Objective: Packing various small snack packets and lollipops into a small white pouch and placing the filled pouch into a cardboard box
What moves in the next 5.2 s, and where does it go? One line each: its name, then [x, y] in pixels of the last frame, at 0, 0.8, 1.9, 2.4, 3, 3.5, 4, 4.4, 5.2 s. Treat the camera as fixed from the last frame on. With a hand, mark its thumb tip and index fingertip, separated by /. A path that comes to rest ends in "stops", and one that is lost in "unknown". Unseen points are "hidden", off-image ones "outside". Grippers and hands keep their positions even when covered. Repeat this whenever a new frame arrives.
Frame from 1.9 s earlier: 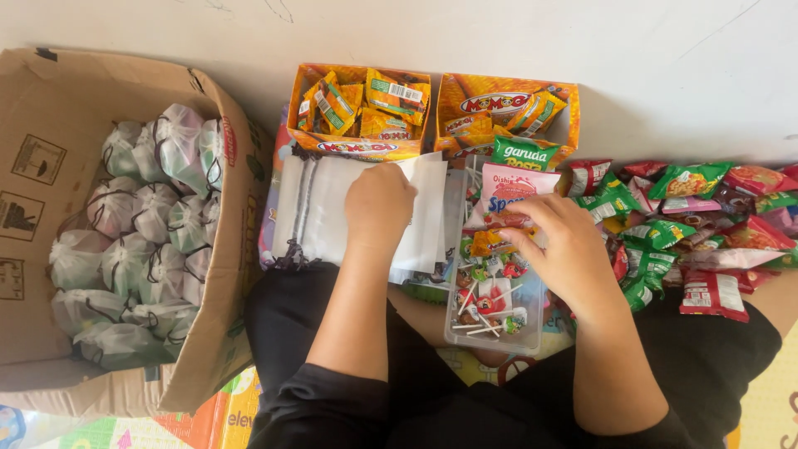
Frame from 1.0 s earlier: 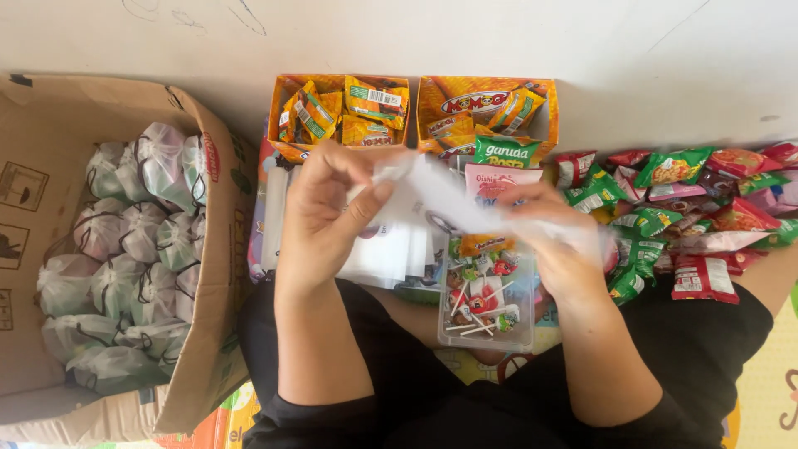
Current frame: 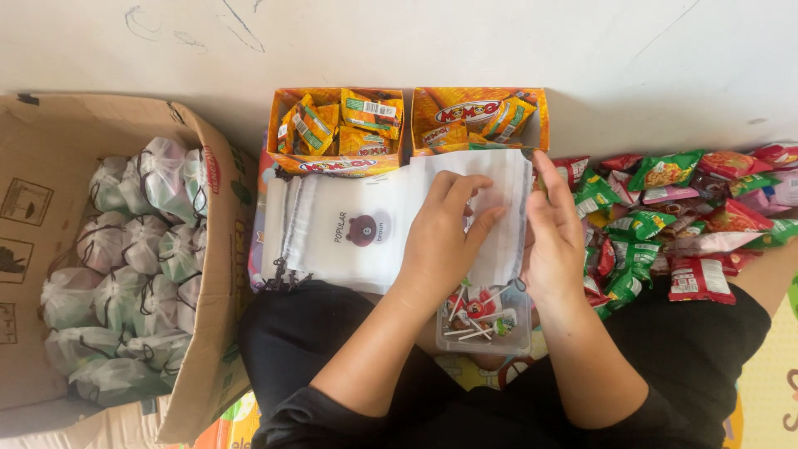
white drawstring pouch with bear print: [471, 212] [439, 186] [453, 196] [418, 189] [460, 169] [485, 182] [513, 211] stops
pink Sponge snack packet: [492, 194] [492, 194] [598, 164] [511, 206] [473, 175] [473, 175] [488, 194] [491, 202] [498, 200]
left hand: [499, 209]/[484, 185] [469, 197]/[458, 200] [484, 218]/[459, 161] [460, 212]/[457, 156] [515, 242]/[541, 203] [541, 299]/[584, 249] [402, 160]/[419, 158] [410, 155]/[426, 147] [456, 177]/[441, 152]
right hand: [541, 192]/[546, 151] [478, 224]/[505, 161] [619, 185]/[709, 168] [523, 217]/[512, 207] [515, 235]/[510, 236] [512, 232]/[507, 231] [516, 242]/[512, 237] [526, 247]/[517, 241] [542, 250]/[527, 238]

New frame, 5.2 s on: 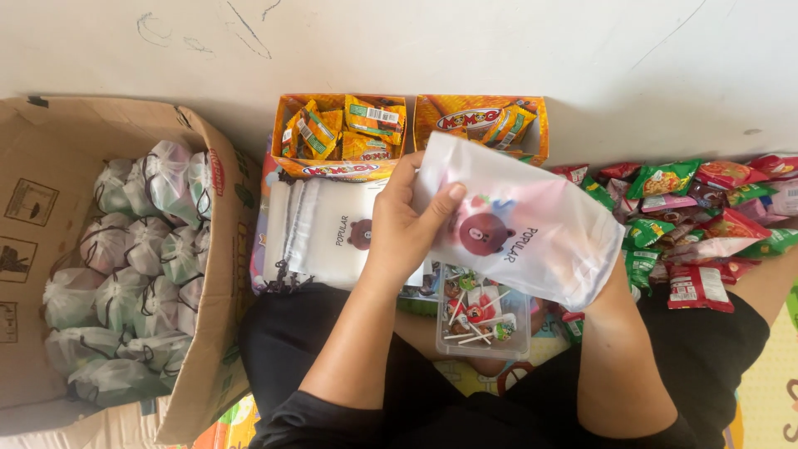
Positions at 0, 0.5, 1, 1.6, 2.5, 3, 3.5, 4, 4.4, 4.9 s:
white drawstring pouch with bear print: [517, 222] [525, 199] [524, 204] [478, 177] [445, 130] [468, 147] [496, 172] [498, 179] [497, 192] [500, 196]
pink Sponge snack packet: [499, 210] [508, 187] [508, 189] [448, 161] [407, 133] [434, 141] [464, 155] [467, 158] [469, 171] [473, 170]
green Garuda snack packet: hidden hidden hidden hidden [494, 205] [704, 155] [577, 185] [530, 197] [517, 208] [515, 214]
left hand: [458, 187]/[443, 162] [478, 201]/[439, 162] [477, 216]/[442, 154] [454, 197]/[428, 166] [426, 165]/[401, 141] [434, 185]/[426, 153] [462, 198]/[446, 162] [469, 217]/[452, 150] [464, 239]/[463, 173] [487, 262]/[466, 173]
right hand: [542, 260]/[527, 248] [549, 263]/[528, 247] [574, 233]/[531, 208] [538, 265]/[537, 230] [497, 211]/[513, 190] [719, 176]/outside [625, 225]/[631, 175] [573, 206]/[595, 181] [564, 213]/[588, 192] [524, 233]/[545, 202]

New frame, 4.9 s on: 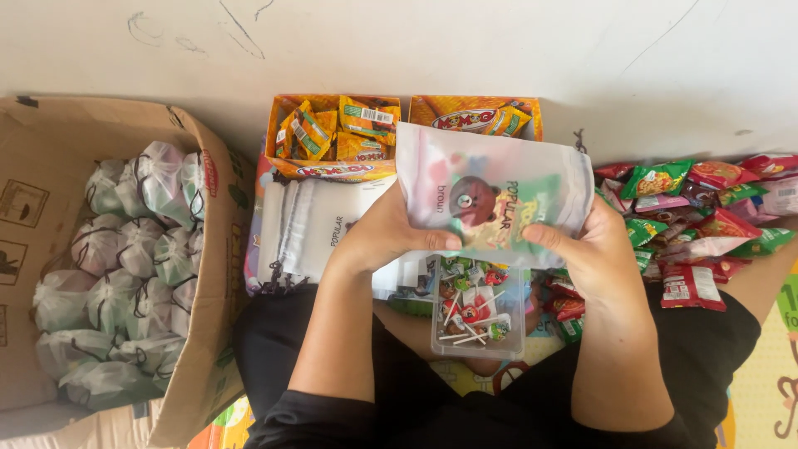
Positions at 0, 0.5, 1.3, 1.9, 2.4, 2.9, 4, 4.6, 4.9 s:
white drawstring pouch with bear print: [494, 195] [492, 194] [497, 203] [443, 151] [426, 224] [456, 165] [493, 198] [512, 210] [516, 209]
pink Sponge snack packet: [468, 168] [470, 165] [465, 175] [406, 134] [423, 211] [425, 139] [464, 164] hidden hidden
green Garuda snack packet: [509, 212] [500, 206] [472, 230] [407, 188] [407, 262] [424, 195] [451, 214] [469, 223] [472, 221]
orange Momogi snack packet: [482, 254] [482, 254] [482, 254] [482, 254] [542, 231] [611, 205] [522, 196] stops
left hand: [481, 259]/[461, 171] [461, 256]/[436, 167] [471, 237]/[445, 154] [393, 172]/[391, 150] [372, 176]/[391, 137] [409, 183]/[419, 170] [440, 195]/[443, 162] [466, 216]/[460, 173] [469, 212]/[459, 173]
right hand: [517, 231]/[539, 200] [516, 228]/[534, 202] [521, 248]/[519, 219] [537, 202]/[561, 164] [492, 265]/[496, 234] [646, 222]/[632, 201] [550, 233]/[550, 233] [549, 216]/[563, 208] [555, 207]/[575, 212]

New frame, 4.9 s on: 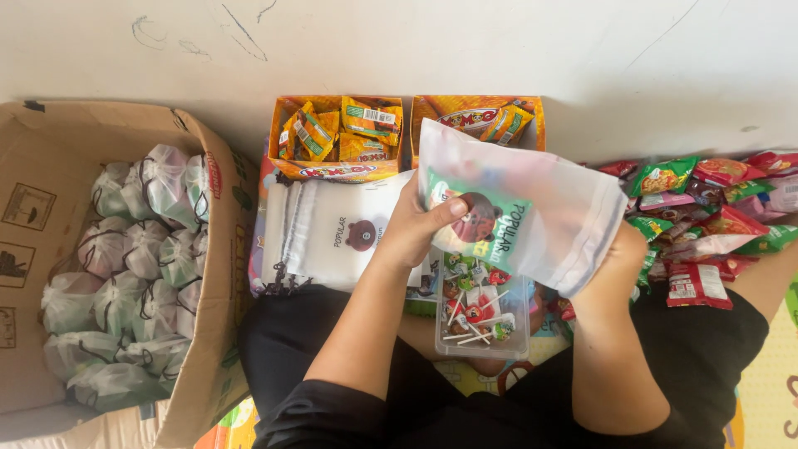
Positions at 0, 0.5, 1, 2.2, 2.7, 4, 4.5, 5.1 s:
white drawstring pouch with bear print: [517, 206] [514, 210] [514, 214] [509, 153] [547, 149] [556, 231] [483, 209] [476, 202]
green Garuda snack packet: [474, 218] [474, 227] [472, 231] [479, 197] [524, 204] [532, 239] [483, 209] [480, 207]
orange Momogi snack packet: [524, 185] [517, 178] [517, 193] [450, 168] [477, 178] [497, 233] [451, 200] hidden
left hand: [470, 209]/[461, 170] [484, 233]/[470, 180] [483, 246]/[470, 175] [470, 195]/[458, 149] [473, 201]/[456, 171] [503, 267]/[474, 149] [476, 212]/[430, 146] [430, 183]/[420, 151]
right hand: [556, 202]/[575, 208] [558, 206]/[574, 196] [546, 213]/[562, 215] [608, 198]/[676, 157] [505, 212]/[535, 157] [503, 235]/[572, 183] [489, 256]/[503, 225] [475, 267]/[478, 256]

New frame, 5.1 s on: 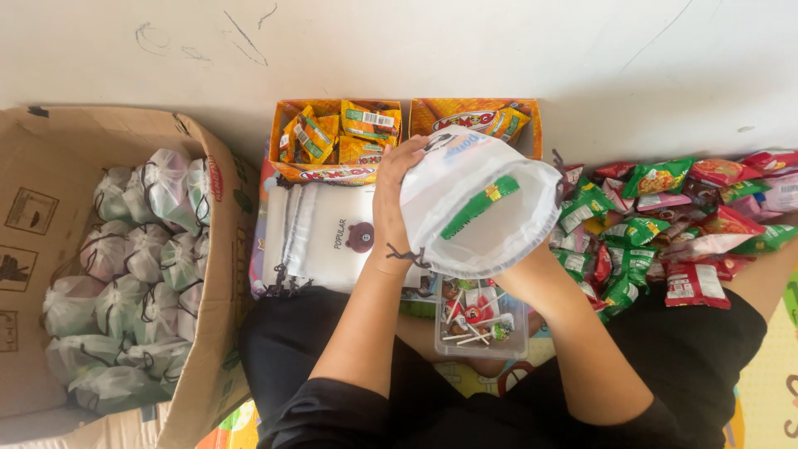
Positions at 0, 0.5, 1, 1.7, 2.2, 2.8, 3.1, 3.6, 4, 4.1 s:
white drawstring pouch with bear print: [476, 202] [421, 127] [504, 181] [473, 147] [501, 174] [500, 195] [496, 204] [491, 203] stops
green Garuda snack packet: [480, 207] [441, 164] [498, 193] [483, 190] [489, 201] [498, 215] hidden hidden hidden hidden
green-wrapped lollipop: hidden [475, 257] [671, 198] [562, 186] [511, 181] [500, 202] hidden hidden hidden hidden
left hand: [430, 183]/[420, 152] [463, 192]/[418, 144] [456, 199]/[443, 148] [487, 217]/[446, 149] [485, 182]/[453, 130] [429, 189]/[440, 160] [386, 187]/[405, 161] [360, 179]/[376, 162] [334, 174]/[349, 157] [335, 171]/[352, 155]
right hand: [476, 267]/[478, 256] [498, 252]/[502, 247] [697, 172]/[709, 182] [584, 157]/[598, 108] [573, 163]/[539, 138] [592, 185]/[567, 156] [629, 186]/[601, 157] [677, 173]/[655, 155] [688, 172]/[672, 159] [695, 172]/[675, 161]

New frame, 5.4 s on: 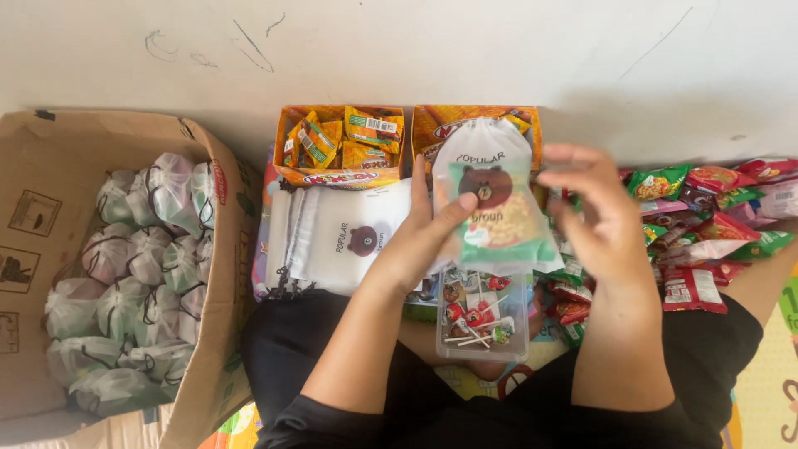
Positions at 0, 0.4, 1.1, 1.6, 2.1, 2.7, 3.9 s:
white drawstring pouch with bear print: [491, 197] [487, 231] [488, 245] [496, 262] [498, 251] [489, 250] [508, 251]
pink Sponge snack packet: hidden [484, 231] [488, 251] [495, 268] [496, 256] [487, 255] [508, 248]
left hand: [475, 194]/[422, 158] [442, 193]/[447, 213] [465, 236]/[462, 219] [465, 253]/[443, 247] [460, 230]/[446, 230] [468, 248]/[470, 198] [503, 245]/[492, 225]
right hand: [543, 203]/[540, 168] [522, 226]/[528, 174] [536, 239]/[541, 230] [555, 256]/[563, 253] [561, 237]/[573, 223] [544, 229]/[549, 223] [561, 192]/[582, 204]

